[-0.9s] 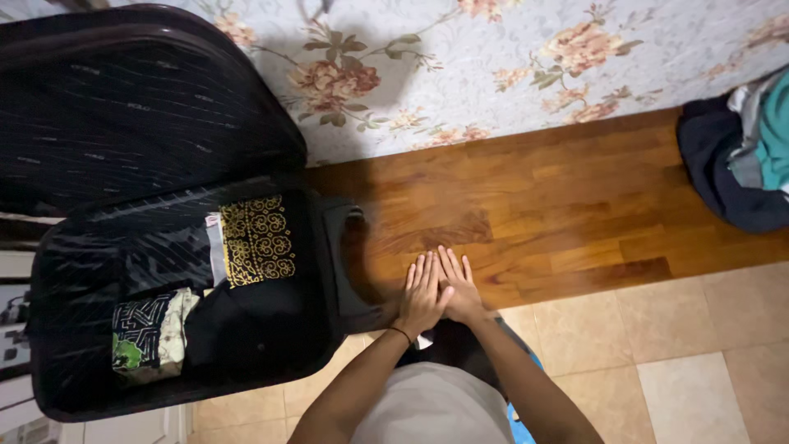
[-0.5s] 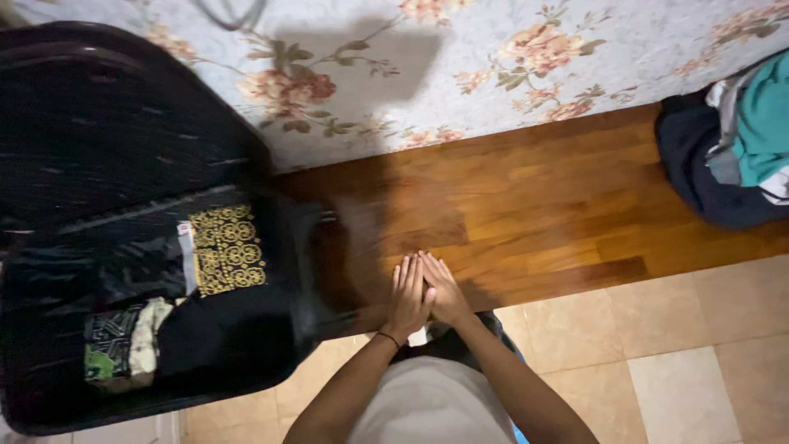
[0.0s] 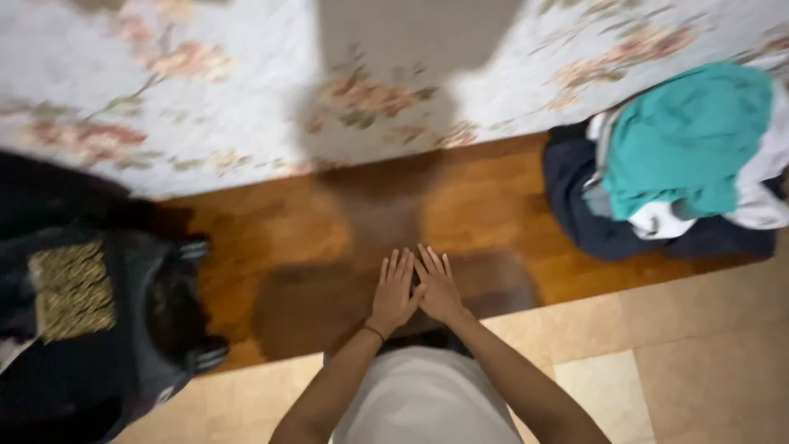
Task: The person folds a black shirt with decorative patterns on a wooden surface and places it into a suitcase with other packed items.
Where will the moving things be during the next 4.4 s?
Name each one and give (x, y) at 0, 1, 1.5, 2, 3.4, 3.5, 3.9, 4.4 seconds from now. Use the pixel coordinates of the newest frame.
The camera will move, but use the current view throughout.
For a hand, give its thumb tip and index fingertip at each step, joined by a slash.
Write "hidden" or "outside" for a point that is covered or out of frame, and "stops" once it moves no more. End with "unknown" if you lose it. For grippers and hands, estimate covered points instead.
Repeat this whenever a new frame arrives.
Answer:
teal shirt with gray trim: (688, 138) (688, 138) (688, 138) (533, 184) (402, 255) (403, 257) (415, 251) (459, 254)
left hand: (426, 288)/(411, 256) (435, 284)/(433, 255) (404, 257)/(401, 246) (506, 217)/(500, 187) (390, 251)/(381, 221) (389, 251)/(382, 230) (405, 260)/(399, 246) (413, 277)/(406, 257)
right hand: (414, 286)/(414, 253) (432, 283)/(433, 253) (431, 270)/(432, 258) (555, 235)/(584, 219) (394, 293)/(398, 273) (401, 294)/(406, 280) (422, 282)/(427, 269) (447, 266)/(459, 252)

